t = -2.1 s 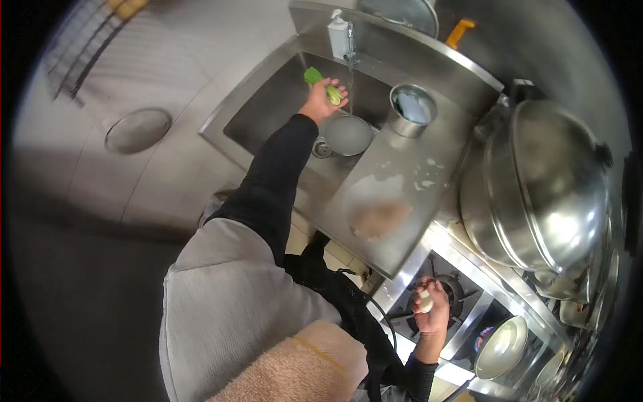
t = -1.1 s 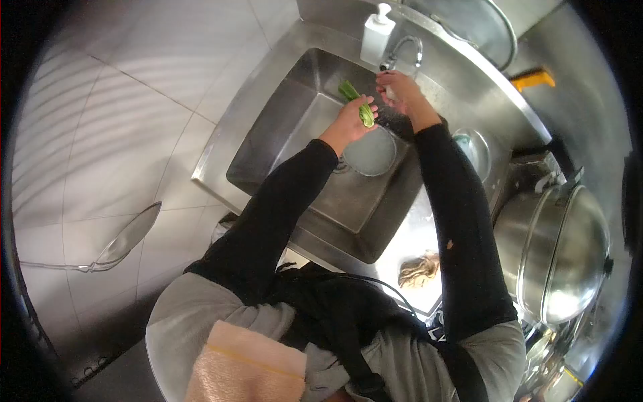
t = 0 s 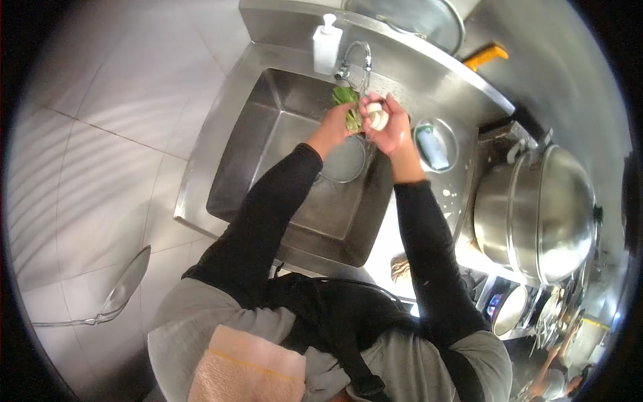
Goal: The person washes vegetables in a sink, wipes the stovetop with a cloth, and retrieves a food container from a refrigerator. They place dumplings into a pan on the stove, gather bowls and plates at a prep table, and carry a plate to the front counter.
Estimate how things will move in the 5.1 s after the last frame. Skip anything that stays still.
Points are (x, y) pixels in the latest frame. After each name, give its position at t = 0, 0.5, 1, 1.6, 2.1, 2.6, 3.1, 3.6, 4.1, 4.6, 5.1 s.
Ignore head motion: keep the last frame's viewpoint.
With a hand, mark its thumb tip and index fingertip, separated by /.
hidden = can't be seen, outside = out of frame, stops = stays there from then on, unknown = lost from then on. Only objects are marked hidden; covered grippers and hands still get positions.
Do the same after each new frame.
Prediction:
green leafy vegetable: (348, 105) (371, 151) (395, 201) (506, 315) stops
beige cleaning cloth: (401, 269) (401, 269) (401, 269) (401, 269) (401, 269) (408, 260) (421, 260) (433, 141) (420, 146) (381, 180) (428, 279)
small steel pot with sponge: (433, 147) (433, 147) (433, 147) (433, 147) (433, 147) (421, 153) (305, 112) (290, 134) (393, 132) (439, 124) (440, 121)
left hand: (352, 100)/(361, 104) (365, 126)/(378, 153) (381, 192)/(380, 198) (304, 216)/(300, 209) (405, 214)/(400, 210) (407, 148)/(406, 146) (275, 116)/(273, 114) (260, 142)/(256, 141) (364, 125)/(363, 123) (429, 114)/(425, 117) (408, 303)/(423, 289)
right hand: (389, 95)/(372, 96) (371, 157)/(371, 155) (390, 219)/(392, 210) (507, 316)/(504, 315) (517, 314)/(515, 310) (403, 278)/(431, 259) (411, 263)/(439, 252) (439, 145)/(440, 136) (430, 154)/(429, 142) (398, 193)/(400, 181) (431, 290)/(442, 279)

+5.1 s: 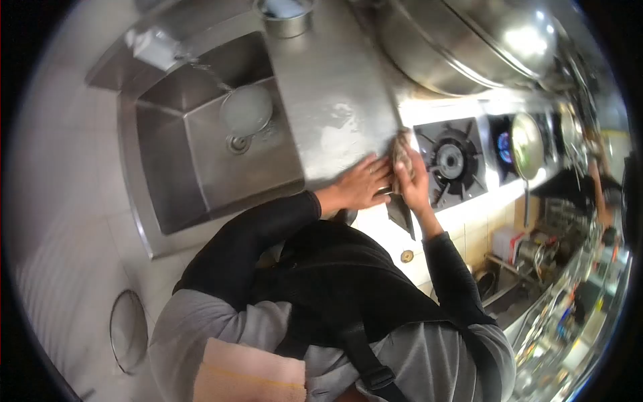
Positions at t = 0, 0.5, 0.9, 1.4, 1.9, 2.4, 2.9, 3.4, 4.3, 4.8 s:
beige cleaning cloth: (401, 157) (251, 105) (207, 72) (209, 74) (212, 76) (194, 67) (225, 56) (238, 73) (268, 112) (427, 205)
left hand: (385, 196)/(393, 171) (241, 190)/(223, 170) (149, 171)/(133, 166) (198, 36)/(209, 38) (189, 78)/(190, 76) (182, 73)/(180, 62) (184, 41)/(198, 35) (191, 66)/(197, 71) (207, 103)/(232, 112) (200, 146)/(200, 145)
right hand: (397, 165)/(404, 146) (256, 117)/(248, 100) (176, 70)/(186, 71) (206, 36)/(219, 38) (180, 67)/(191, 57) (172, 57)/(180, 66) (203, 43)/(209, 38) (199, 77)/(200, 63) (261, 119)/(265, 92) (422, 223)/(437, 214)

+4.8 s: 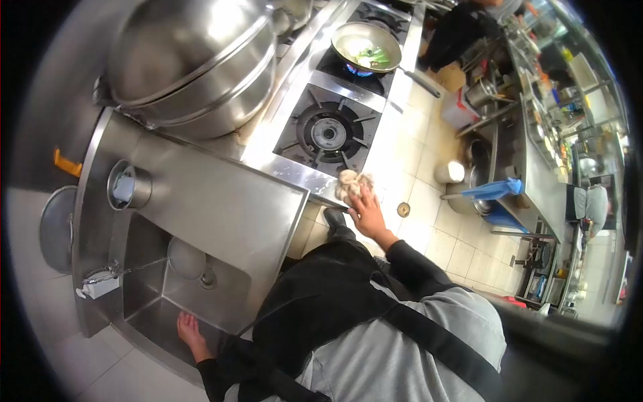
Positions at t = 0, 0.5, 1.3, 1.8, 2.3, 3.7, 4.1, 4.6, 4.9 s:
beige cleaning cloth: (352, 185) (399, 83) (278, 124) (386, 124) (330, 212) hidden hidden hidden hidden
left hand: (180, 314)/(181, 312) (218, 343)/(217, 343) (248, 347)/(249, 345) (217, 320)/(218, 319) (198, 272)/(198, 265) (502, 138)/(500, 138) (548, 182)/(547, 184) (546, 258)/(544, 259) (536, 269)/(534, 270)
right hand: (353, 208)/(355, 190) (394, 98)/(397, 89) (283, 138)/(274, 131) (394, 132)/(388, 127) (351, 197)/(334, 189) (495, 230)/(494, 230) (476, 276)/(475, 277) (522, 323)/(519, 336) (517, 335)/(513, 340)

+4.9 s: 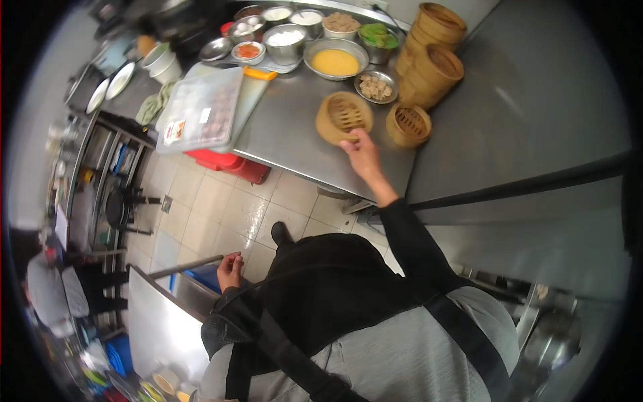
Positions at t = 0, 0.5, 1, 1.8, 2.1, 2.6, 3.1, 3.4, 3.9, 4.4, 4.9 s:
bamboo steamer basket: (344, 118) (406, 117) (397, 108) (397, 108) (397, 108) (397, 108) hidden hidden hidden hidden hidden
flat clear food box with labels: (202, 109) (202, 109) (196, 112) (230, 130) (313, 211) (392, 311) (476, 341) (489, 338) (504, 317) (587, 236) hidden
grey refrigerator door: hidden hidden hidden hidden hidden hidden hidden hidden (559, 358) outside (151, 308)
left hand: (238, 256)/(238, 252) (181, 203)/(183, 201) (154, 144)/(163, 146) (167, 146)/(181, 139) (287, 107)/(305, 133) (481, 281)/(461, 283) (575, 300)/(593, 272) (583, 291)/(594, 262) (520, 401)/(526, 384) outside outside/(130, 390)
right hand: (344, 142)/(352, 134) (405, 131)/(417, 124) (250, 141)/(255, 144) (227, 185)/(240, 172) (275, 303)/(302, 284) (332, 367)/(354, 356) (441, 379)/(448, 370) (464, 380)/(470, 368) (508, 376)/(512, 355) unknown

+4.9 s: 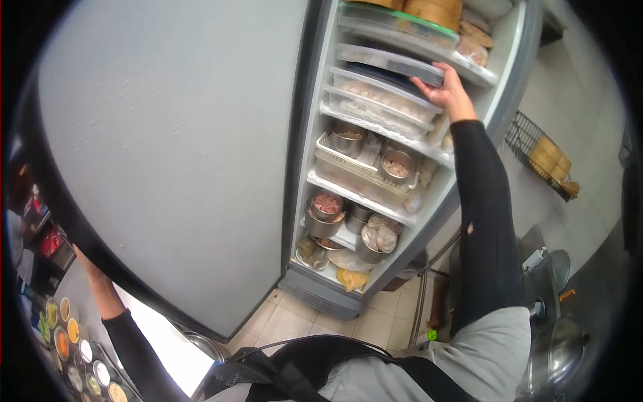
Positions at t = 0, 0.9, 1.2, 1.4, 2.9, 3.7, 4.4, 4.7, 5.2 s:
clear plastic dumpling tub: (382, 98) (377, 83) (386, 66) (413, 71) (490, 308) (498, 301) (498, 301) (493, 305) (489, 308)
clear plastic lid: hidden (379, 66) (385, 45) hidden (483, 317) (511, 307) (507, 315) stops
left hand: (79, 229)/(85, 216) (197, 231)/(191, 221) (305, 203)/(308, 191) (379, 144)/(365, 112) (494, 287)/(493, 284) (508, 278)/(506, 280) (492, 293)/(494, 294) (498, 301)/(497, 301) (500, 313)/(498, 315)
right hand: (436, 61)/(425, 68) (392, 78)/(417, 80) (401, 55)/(427, 60) (440, 50)/(453, 53) (499, 331)/(499, 338) (545, 293)/(539, 296) (494, 329)/(496, 337) (488, 331)/(488, 335) (488, 328)/(487, 331)

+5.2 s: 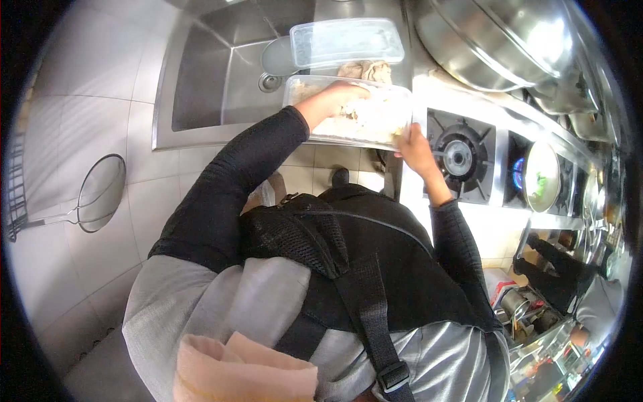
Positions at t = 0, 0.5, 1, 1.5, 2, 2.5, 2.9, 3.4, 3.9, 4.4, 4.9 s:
clump of white dumplings: (360, 111) (359, 106) (323, 97) (360, 84) (447, 148) (513, 241) (502, 259) (489, 281) (503, 312) (498, 343) (493, 349)
left hand: (368, 96)/(368, 97) (345, 96)/(350, 92) (317, 88)/(328, 86) (347, 70)/(363, 71) (442, 137)/(446, 131) (517, 236)/(515, 232) (509, 257)/(505, 256) (496, 277)/(492, 275) (504, 314)/(501, 313) (501, 343)/(497, 341) (496, 348)/(491, 347)
right hand: (402, 137)/(406, 136) (394, 102)/(397, 95) (383, 94)/(381, 93) (374, 97)/(371, 88) (451, 158)/(465, 154) (516, 251)/(509, 249) (503, 263)/(497, 261) (494, 282)/(489, 283) (503, 316)/(501, 314) (497, 346)/(494, 346) (491, 353)/(489, 352)

